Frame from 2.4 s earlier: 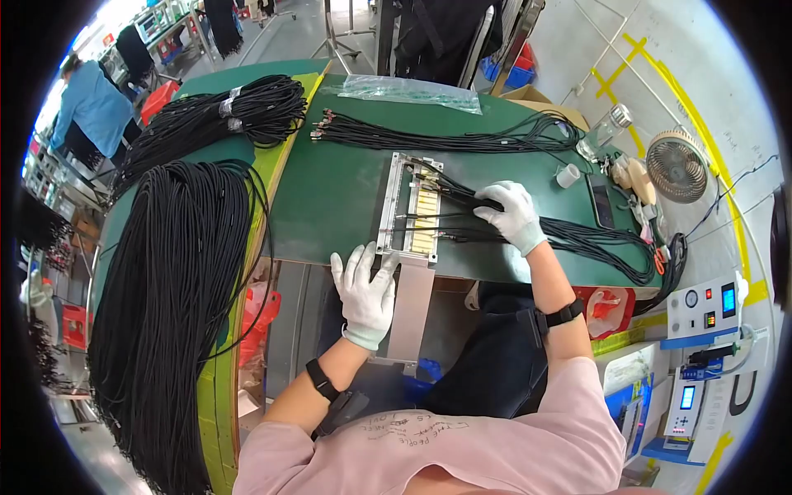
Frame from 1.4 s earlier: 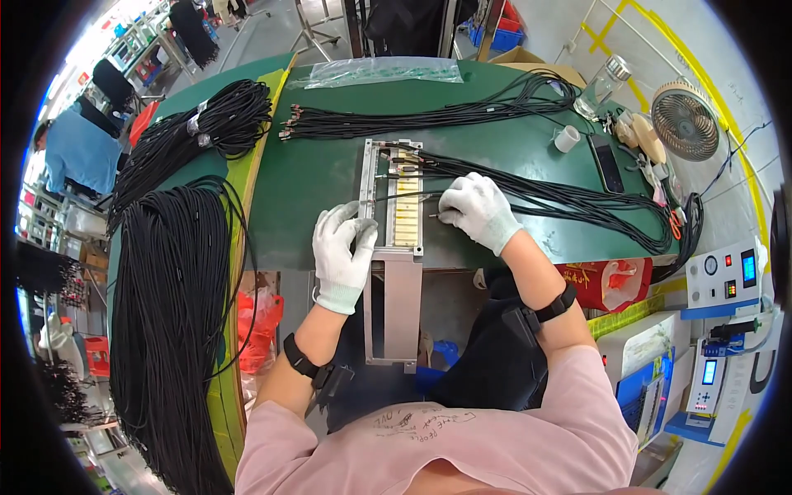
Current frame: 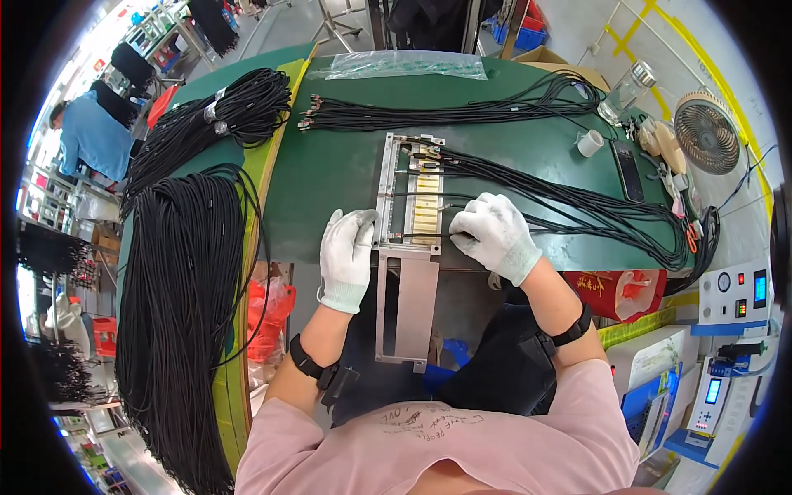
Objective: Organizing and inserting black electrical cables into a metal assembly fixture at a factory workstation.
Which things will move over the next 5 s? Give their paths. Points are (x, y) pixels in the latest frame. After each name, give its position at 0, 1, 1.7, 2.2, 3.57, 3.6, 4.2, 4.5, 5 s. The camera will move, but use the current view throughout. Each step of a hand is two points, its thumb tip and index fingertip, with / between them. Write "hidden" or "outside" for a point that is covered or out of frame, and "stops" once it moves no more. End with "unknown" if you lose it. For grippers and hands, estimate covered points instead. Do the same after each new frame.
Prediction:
left hand: (370, 225)/(371, 215) (405, 240)/(415, 210) (397, 214)/(396, 199) (416, 230)/(415, 210) (400, 229)/(418, 215) (397, 228)/(415, 214) (405, 196)/(399, 183) (418, 176)/(419, 162) (419, 167)/(413, 162)
right hand: (460, 235)/(464, 232) (481, 288)/(473, 283) (468, 330)/(457, 319) (453, 330)/(448, 299) (466, 206)/(478, 196) (468, 206)/(479, 197) (546, 259)/(546, 257) (527, 251)/(526, 249) (532, 262)/(530, 259)

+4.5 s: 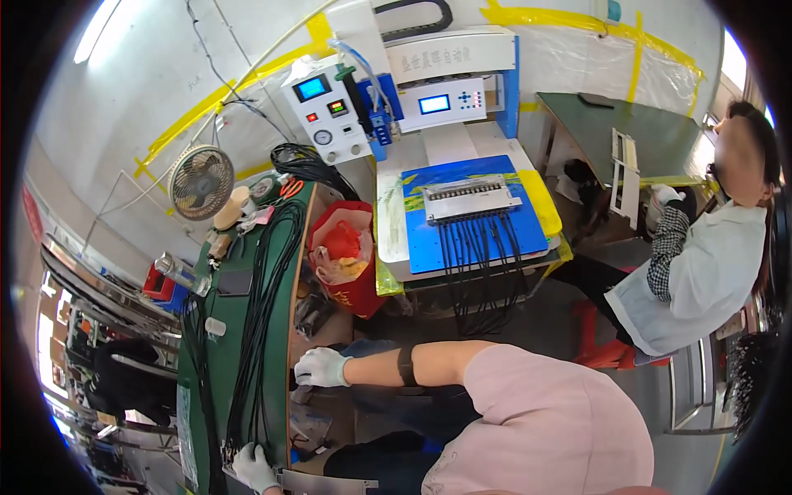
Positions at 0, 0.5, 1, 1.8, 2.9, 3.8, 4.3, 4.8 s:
left hand: (254, 450)/(247, 445) (250, 447)/(247, 449) (252, 464)/(245, 462) (262, 480)/(250, 475) (274, 482)/(266, 480) (291, 459)/(281, 459) (274, 469)/(272, 464) (277, 469)/(272, 460)
right hand: (300, 383)/(303, 380) (310, 378)/(312, 375) (310, 378)/(312, 375) (296, 380)/(297, 376) (274, 435)/(270, 432) (274, 429)/(264, 422) (292, 389)/(293, 386) unknown

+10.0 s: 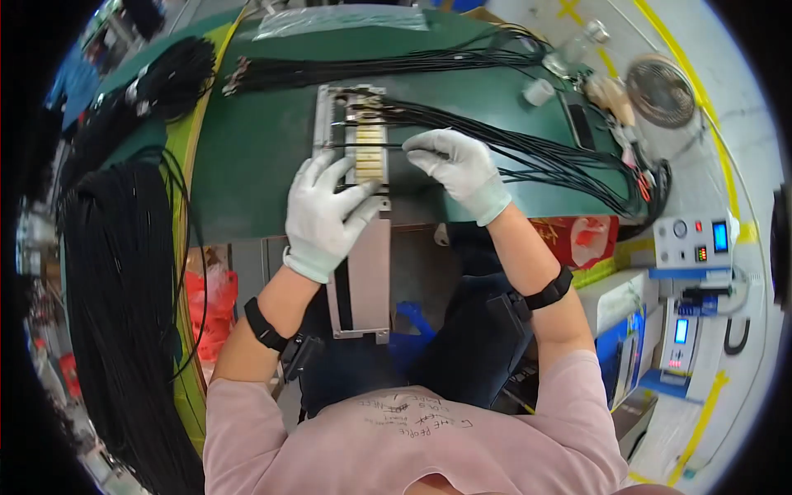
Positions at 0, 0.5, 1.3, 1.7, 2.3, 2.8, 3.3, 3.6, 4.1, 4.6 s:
black cable with metal connector: (374, 146) (371, 158) (376, 179) (370, 184) (370, 184) (370, 184) (370, 184) (370, 184) (370, 184) hidden
black cable with metal connector: hidden (370, 132) (370, 132) (377, 131) (385, 153) (371, 158) (370, 169) (370, 173) (365, 173) hidden
left hand: (370, 202)/(368, 184) (328, 165)/(317, 162) (344, 170)/(342, 160) (375, 201)/(371, 180) (323, 161)/(314, 159) (332, 167)/(325, 169) (329, 172)/(324, 169) (317, 164)/(318, 156) (334, 168)/(330, 157) (338, 187)/(343, 168)
right hand: (414, 161)/(408, 149) (412, 165)/(406, 154) (412, 176)/(404, 175) (408, 136)/(410, 125) (412, 156)/(412, 150) (399, 162)/(397, 151) (390, 175)/(391, 166) (390, 175)/(392, 168) (381, 178)/(384, 172) (378, 167)/(382, 168)

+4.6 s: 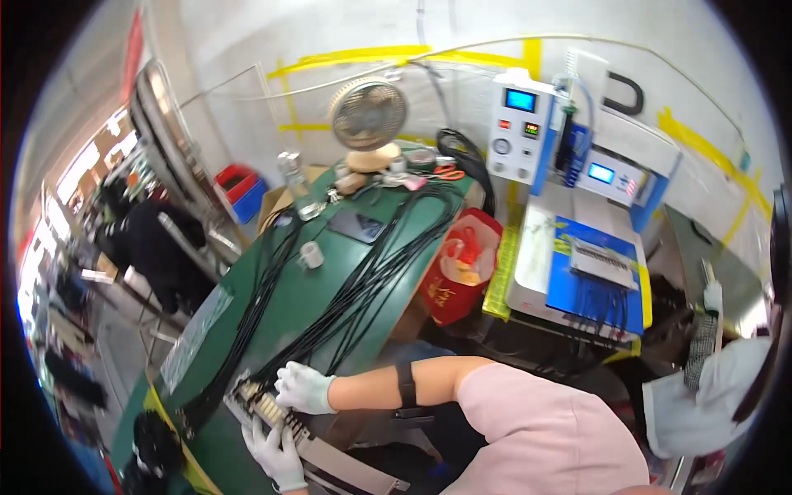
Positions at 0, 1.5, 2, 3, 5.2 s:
left hand: (285, 433)/(276, 421) (265, 427)/(259, 418) (263, 428)/(258, 420) (254, 422)/(241, 412) (244, 435)/(243, 429)
right hand: (291, 401)/(294, 398) (328, 322)/(325, 333) (326, 328)/(322, 335) (343, 335)/(334, 332) (283, 396)/(280, 393)

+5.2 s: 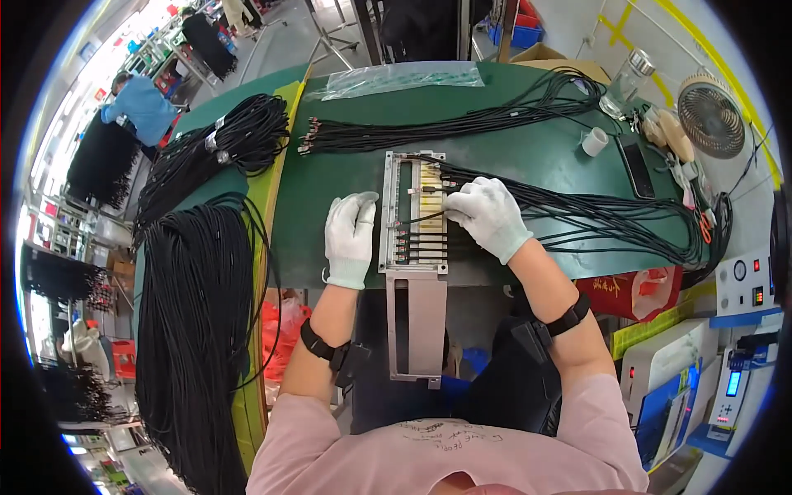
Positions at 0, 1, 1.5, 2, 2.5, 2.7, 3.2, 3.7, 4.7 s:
black cable with metal connector: (428, 217) (436, 222) (441, 226) stops
black cable with metal connector: hidden (446, 190) (453, 191) (425, 219) (436, 215) (435, 215) (441, 219) stops
black cable with metal connector: hidden hidden hidden hidden hidden (460, 181) (464, 185) (413, 192) (437, 204)
left hand: (369, 204)/(372, 198) (405, 215)/(407, 204) (436, 239)/(435, 222) (410, 217)/(402, 214) (391, 204)/(386, 202) (392, 205)/(388, 202) (432, 232)/(432, 215) (375, 206)/(373, 189) (391, 203)/(389, 199)
right hand: (451, 213)/(452, 208) (462, 221)/(464, 215) (468, 197)/(473, 189) (430, 224)/(433, 211) (455, 214)/(456, 209) (455, 215)/(455, 210) (466, 188)/(473, 181) (414, 209)/(420, 200) (453, 203)/(457, 200)

